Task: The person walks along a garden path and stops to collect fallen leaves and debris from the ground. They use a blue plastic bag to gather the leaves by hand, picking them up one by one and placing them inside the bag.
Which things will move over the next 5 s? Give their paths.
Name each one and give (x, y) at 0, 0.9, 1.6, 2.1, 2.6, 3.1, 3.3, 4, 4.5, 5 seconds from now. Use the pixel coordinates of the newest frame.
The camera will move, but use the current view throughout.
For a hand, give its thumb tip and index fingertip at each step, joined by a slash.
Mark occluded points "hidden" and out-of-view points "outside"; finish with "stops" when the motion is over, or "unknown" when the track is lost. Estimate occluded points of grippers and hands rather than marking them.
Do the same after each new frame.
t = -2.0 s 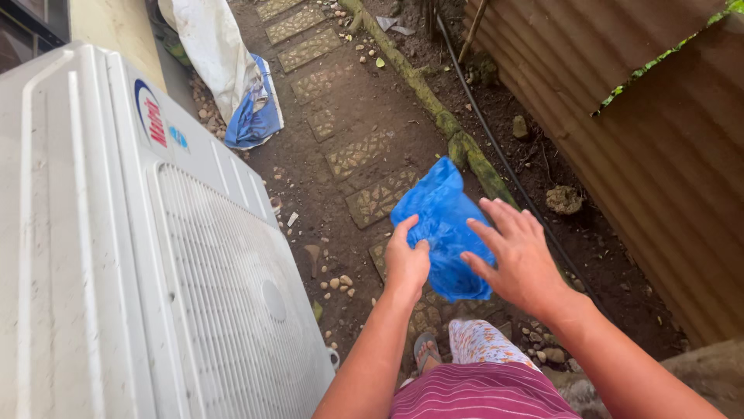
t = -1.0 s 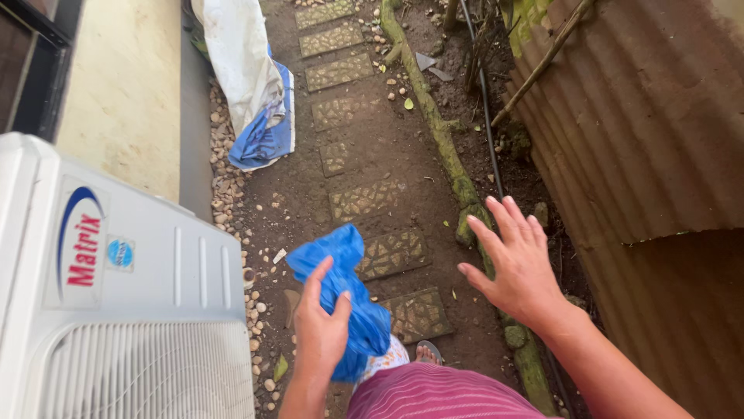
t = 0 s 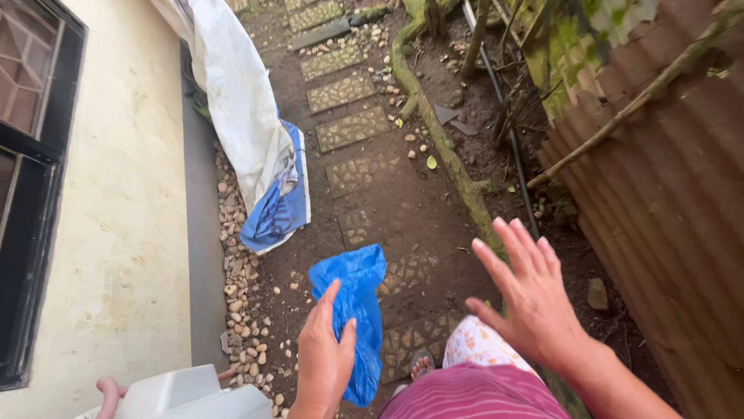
blue plastic bag: (355, 314) (337, 212) (343, 145) (332, 117) (317, 93) (298, 39) (292, 30) outside outside outside
left hand: (350, 321)/(333, 281) (318, 215)/(314, 193) (313, 153)/(306, 134) (316, 124)/(316, 113) (307, 95)/(305, 83) (278, 46)/(267, 31) (270, 39)/(258, 27) outside outside outside
right hand: (470, 305)/(478, 241) (430, 160)/(429, 105) (403, 116)/(403, 64) (374, 81)/(375, 31) (372, 34)/outside (359, 10)/outside (353, 6)/outside outside outside outside

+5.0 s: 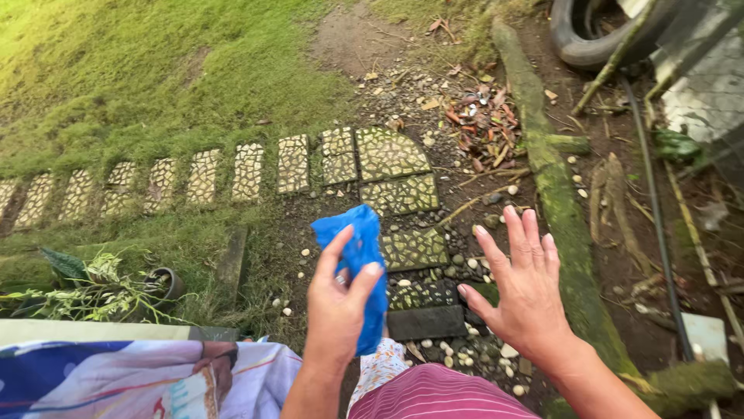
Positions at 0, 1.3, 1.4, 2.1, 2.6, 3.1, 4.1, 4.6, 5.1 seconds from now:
blue plastic bag: (358, 270) (417, 145) (423, 145) (425, 123) (397, 89) (400, 56) (432, 69) (435, 74) (436, 54)
left hand: (375, 270)/(352, 232) (406, 225)/(411, 205) (410, 222)/(413, 198) (393, 147)/(381, 128) (365, 91)/(373, 62) (397, 50)/(409, 34) (396, 42)/(416, 33) (411, 51)/(432, 39) (421, 28)/(431, 21)
right hand: (463, 289)/(480, 229) (446, 132)/(443, 119) (455, 131)/(451, 126) (471, 110)/(468, 78) (435, 101)/(441, 76) (430, 88)/(439, 79) (471, 108)/(469, 102) (457, 101)/(474, 99) (478, 79)/(484, 70)

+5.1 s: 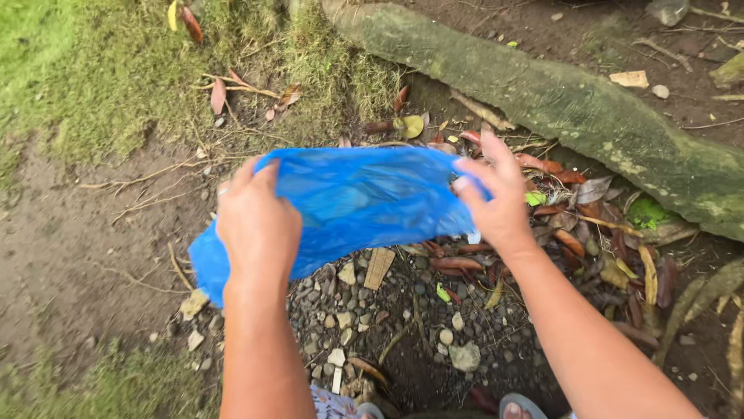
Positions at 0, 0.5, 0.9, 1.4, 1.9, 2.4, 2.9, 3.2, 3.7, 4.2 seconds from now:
blue plastic bag: (349, 209) (315, 216) (355, 232) (385, 236) (403, 250) (410, 252) (384, 252) (386, 257) (378, 257) (405, 258)
long reddish-brown leaf: (456, 264) (456, 264) (454, 267) (462, 269) (504, 262) hidden hidden hidden hidden hidden
left hand: (270, 193)/(273, 158) (316, 249)/(286, 178) (342, 263)/(299, 188) (363, 273)/(333, 195) (410, 281)/(394, 203) (408, 274)/(383, 197) (410, 249)/(412, 243) (407, 242)/(407, 232) (435, 253)/(428, 229) (367, 219)/(368, 196)
right hand: (459, 183)/(462, 162) (478, 276)/(479, 266) (474, 282)/(477, 272) (479, 289)/(485, 283) (537, 264)/(544, 278) (472, 252)/(489, 208) (469, 235)/(484, 180) (422, 274)/(424, 247) (398, 327)/(402, 299) (442, 333)/(437, 300)

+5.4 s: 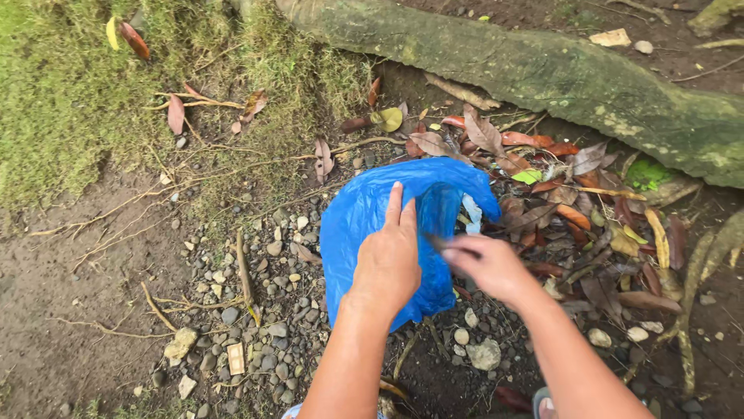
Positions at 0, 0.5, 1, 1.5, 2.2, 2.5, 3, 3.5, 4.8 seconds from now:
blue plastic bag: (395, 239) (400, 236) (396, 234) (402, 235) (402, 235) (401, 236) (402, 232) (397, 233) (386, 186)
broad dark brown leaf: (604, 299) (604, 299) (595, 287) (543, 256) hidden hidden hidden hidden hidden
long tan dry leaf: hidden hidden (540, 311) (540, 311) (535, 307) (533, 305) (544, 284) (434, 237) hidden
left hand: (399, 254)/(403, 199) (397, 252)/(404, 194) (396, 251)/(404, 193) (401, 262)/(410, 196) (395, 261)/(403, 196) (395, 263)/(403, 199) (401, 267)/(406, 199) (395, 256)/(408, 201) (392, 231)/(378, 164)
right hand: (451, 254)/(449, 248) (532, 282)/(535, 270) (595, 286)/(615, 293) (559, 235)/(563, 255) (533, 327)/(543, 305) (528, 327)/(540, 323) (566, 287)/(567, 308) (441, 247)/(447, 258) (497, 258)/(500, 232)

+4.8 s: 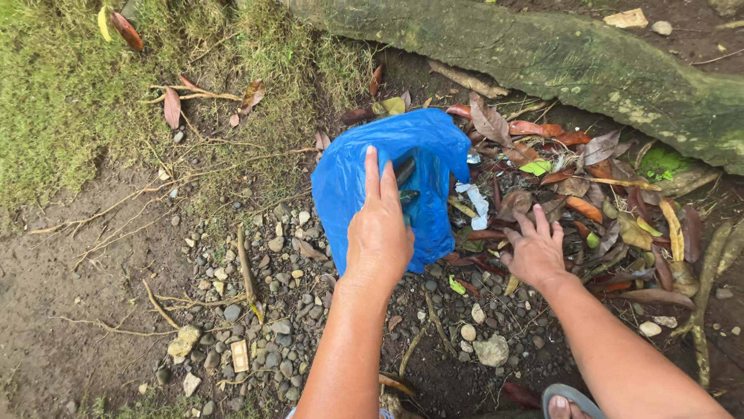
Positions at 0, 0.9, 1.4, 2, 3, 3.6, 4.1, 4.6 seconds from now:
blue plastic bag: (389, 186) (415, 216) (415, 224) stops
crumpled brown leaf: (544, 212) (538, 237) hidden hidden hidden hidden hidden hidden
small dark leaf: hidden hidden hidden hidden hidden (505, 269) (526, 261) hidden
slender orange-brown leaf: hidden hidden hidden hidden (526, 237) (526, 237) (510, 282) (497, 308)
left hand: (397, 233)/(381, 163) (402, 246)/(411, 184) (409, 252)/(411, 193) (400, 252)/(403, 194) (403, 249)/(418, 196) stops
right hand: (505, 256)/(507, 229) (534, 254)/(550, 249) (442, 263)/(435, 246) (495, 249)/(508, 236) (453, 271)/(449, 252) (497, 280)/(505, 263) (545, 272)/(539, 278) (447, 257)/(442, 251)

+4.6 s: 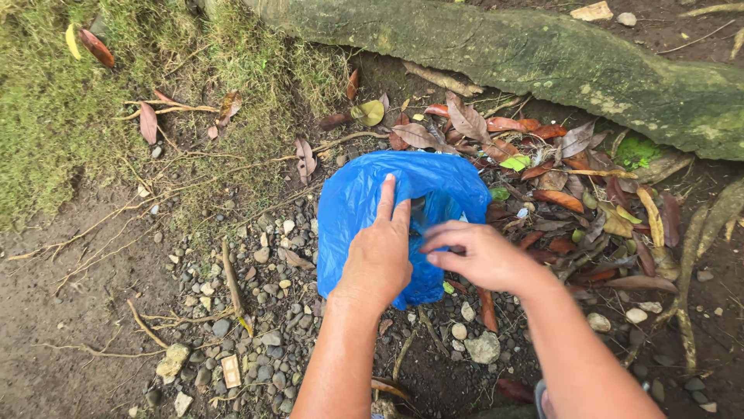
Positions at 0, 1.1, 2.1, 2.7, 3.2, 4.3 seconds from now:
right hand: (436, 259)/(431, 254) (469, 279)/(477, 292) (473, 274)/(486, 277) (470, 292)/(475, 274) (483, 294)/(499, 272) (476, 276)/(471, 273)

